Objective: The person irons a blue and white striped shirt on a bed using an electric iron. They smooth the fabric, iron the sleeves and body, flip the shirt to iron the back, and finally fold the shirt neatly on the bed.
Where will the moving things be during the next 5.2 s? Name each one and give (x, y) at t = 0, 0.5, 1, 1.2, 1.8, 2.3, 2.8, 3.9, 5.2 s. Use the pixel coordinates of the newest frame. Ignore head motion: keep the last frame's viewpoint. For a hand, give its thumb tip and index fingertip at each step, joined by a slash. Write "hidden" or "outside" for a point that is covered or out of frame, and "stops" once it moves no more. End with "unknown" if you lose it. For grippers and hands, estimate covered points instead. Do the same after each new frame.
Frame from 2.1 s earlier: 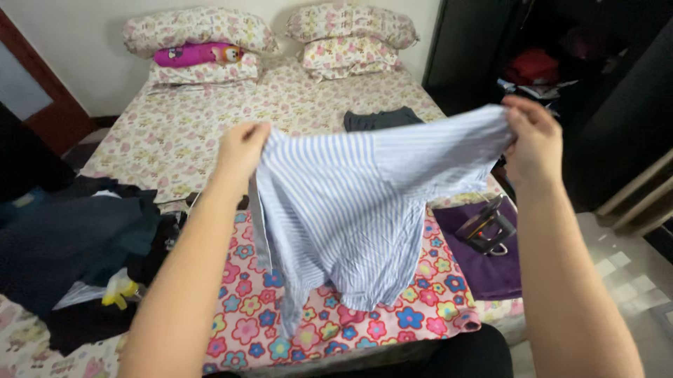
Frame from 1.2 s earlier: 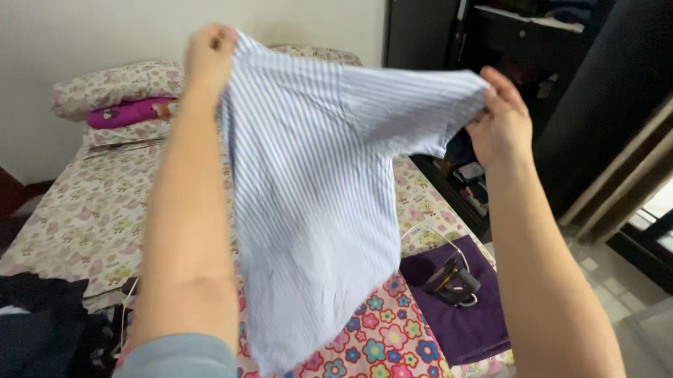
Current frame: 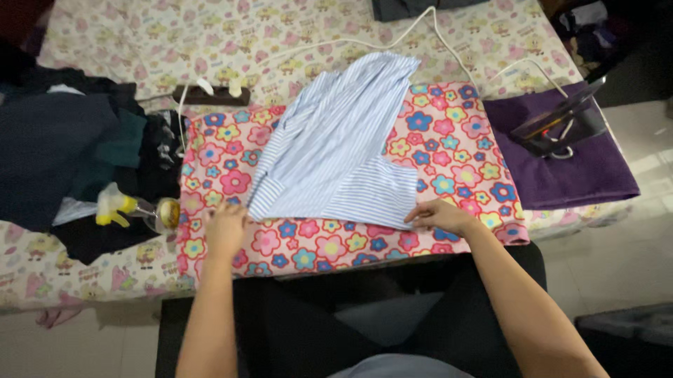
electric iron: (559, 124) (559, 124) (559, 124) (559, 124) (559, 124) (559, 124) (559, 124) (406, 191) (379, 189)
left hand: (247, 218)/(244, 214) (275, 213)/(270, 200) (386, 264)/(384, 236) (403, 254)/(387, 236) (405, 232)/(397, 231) (405, 210)/(384, 176) (396, 208)/(375, 177) (317, 221)/(320, 226) (318, 219)/(306, 219)
right hand: (415, 227)/(408, 222) (417, 187)/(415, 191) (411, 179)/(415, 174) (410, 180)/(416, 176) (413, 181)/(413, 172) (393, 195)/(387, 171) (510, 155)/(529, 156) (384, 193)/(396, 180) (368, 204)/(374, 185)

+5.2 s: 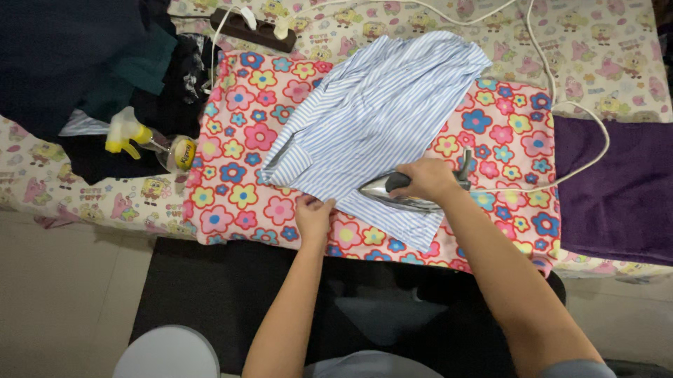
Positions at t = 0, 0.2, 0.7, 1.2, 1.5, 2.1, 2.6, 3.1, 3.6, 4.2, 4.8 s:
electric iron: (413, 189) (408, 192) (424, 186) (420, 209) (417, 211) (402, 214) (421, 219) (427, 227) (416, 227) (389, 216) (448, 212)
left hand: (333, 200)/(319, 196) (347, 202)/(327, 188) (422, 256)/(419, 252) (344, 207)/(340, 201) (286, 191)/(261, 167) (278, 182)/(271, 176) (374, 237)/(372, 207) (364, 239)/(360, 217) (336, 198)/(331, 200) (327, 201)/(308, 190) (373, 239)/(367, 206)
right hand: (392, 198)/(403, 178) (385, 198)/(395, 179) (399, 185)/(413, 170) (395, 203)/(412, 191) (388, 208)/(406, 195) (375, 216)/(389, 198) (390, 215)/(409, 203) (400, 227)/(417, 217) (389, 229)/(405, 217) (362, 214)/(379, 202) (421, 206)/(444, 200)

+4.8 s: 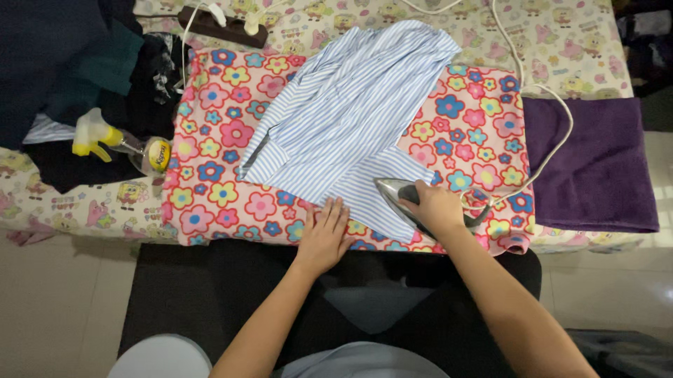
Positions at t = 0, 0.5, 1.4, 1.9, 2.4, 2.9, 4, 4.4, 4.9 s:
electric iron: (426, 207) (385, 214) (422, 201) (413, 201) (396, 193) (358, 194) (349, 188) (326, 182) (321, 186)
left hand: (353, 238)/(346, 206) (348, 234)/(341, 217) (364, 247)/(364, 214) (311, 217)/(295, 189) (262, 184)/(253, 180) (258, 184)/(249, 183) (266, 174)/(280, 150) (260, 174)/(278, 152) (268, 169)/(278, 143)
right hand: (399, 203)/(422, 195) (359, 209)/(377, 198) (398, 187)/(415, 178) (384, 193)/(405, 187) (373, 191)/(389, 179) (337, 195)/(351, 181) (326, 184)/(346, 174) (305, 187)/(316, 168) (297, 192)/(309, 176)

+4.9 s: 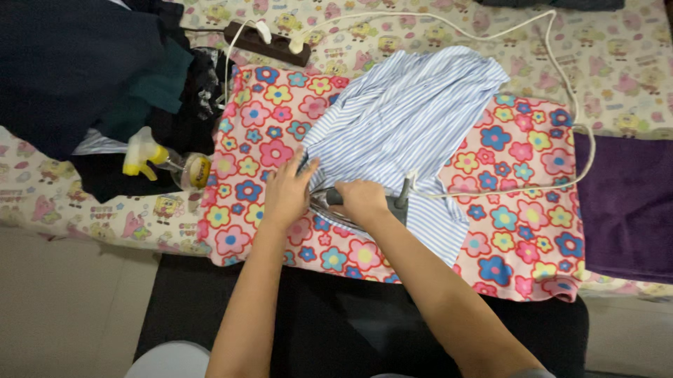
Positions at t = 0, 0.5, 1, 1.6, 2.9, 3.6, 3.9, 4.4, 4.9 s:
blue and white striped shirt: (400, 145) (399, 145) (399, 145) (399, 145) (399, 145) (397, 155) (390, 161) (387, 154) (384, 150)
electric iron: (360, 208) (441, 204) (536, 212) outside (671, 185) outside stops
left hand: (303, 186)/(316, 161) (361, 251)/(358, 229) (410, 226)/(415, 190) (624, 206)/(671, 174) (529, 209)/(549, 178) (417, 275)/(422, 231) (428, 280)/(430, 233) (425, 274)/(431, 239) (417, 245)/(415, 240)
right hand: (330, 210)/(342, 195) (413, 184)/(435, 179) (490, 199)/(508, 182) outside (648, 202)/(670, 198) (452, 219)/(476, 196) (431, 235)/(468, 213) (457, 224)/(486, 207) (434, 231)/(450, 224)

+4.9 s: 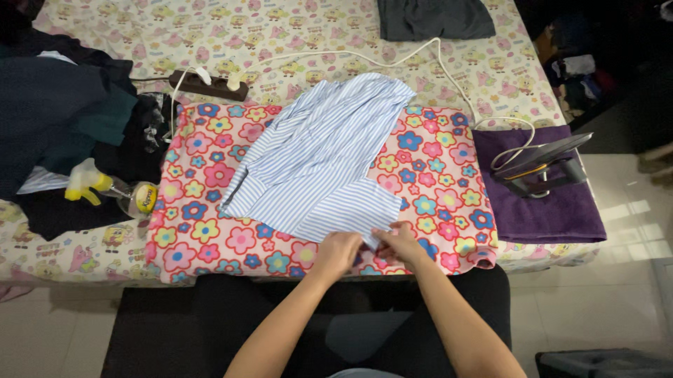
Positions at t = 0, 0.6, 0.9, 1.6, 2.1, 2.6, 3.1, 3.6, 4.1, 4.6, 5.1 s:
blue and white striped shirt: (321, 166) (330, 142) (292, 140) (271, 50) (293, 37) (293, 113) (307, 83) outside (347, 175) stops
left hand: (359, 242)/(357, 239) (281, 154)/(279, 148) (16, 65)/outside unknown
right hand: (376, 231)/(393, 225) (369, 196)/(405, 173) (380, 165)/(380, 152) outside outside (582, 74)/(577, 57) outside outside (481, 219)/(474, 212) (482, 239)/(484, 238) (462, 225)/(487, 215)

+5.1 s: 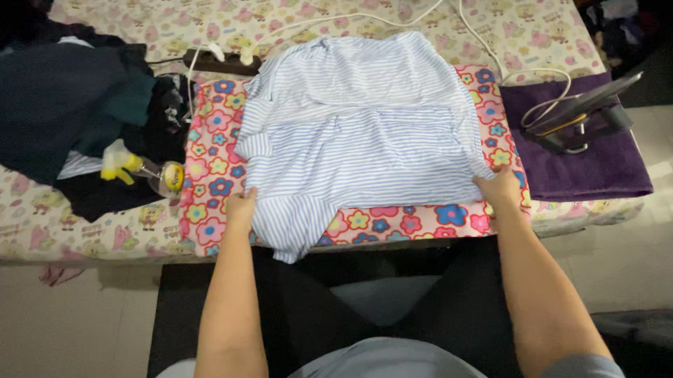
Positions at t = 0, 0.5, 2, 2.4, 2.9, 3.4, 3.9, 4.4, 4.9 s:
blue and white striped shirt: (360, 136) (364, 133) (361, 136) (357, 135) (359, 135) (358, 140) (360, 150) (347, 141) (348, 138)
left hand: (254, 191)/(249, 201) (259, 183)/(238, 165) (240, 120)/(226, 117) (249, 114)/(231, 111) (245, 110)/(238, 99) (264, 140)/(258, 132) (294, 119)/(289, 106) (483, 156)/(471, 157) (472, 157)/(473, 154)
right hand: (473, 181)/(498, 171) (490, 186)/(510, 165) (466, 120)/(476, 118) (461, 108)/(469, 101) (457, 99)/(462, 95) (460, 124)/(465, 118) (463, 124)/(476, 113) (467, 125)/(471, 116) (467, 124)/(463, 115)

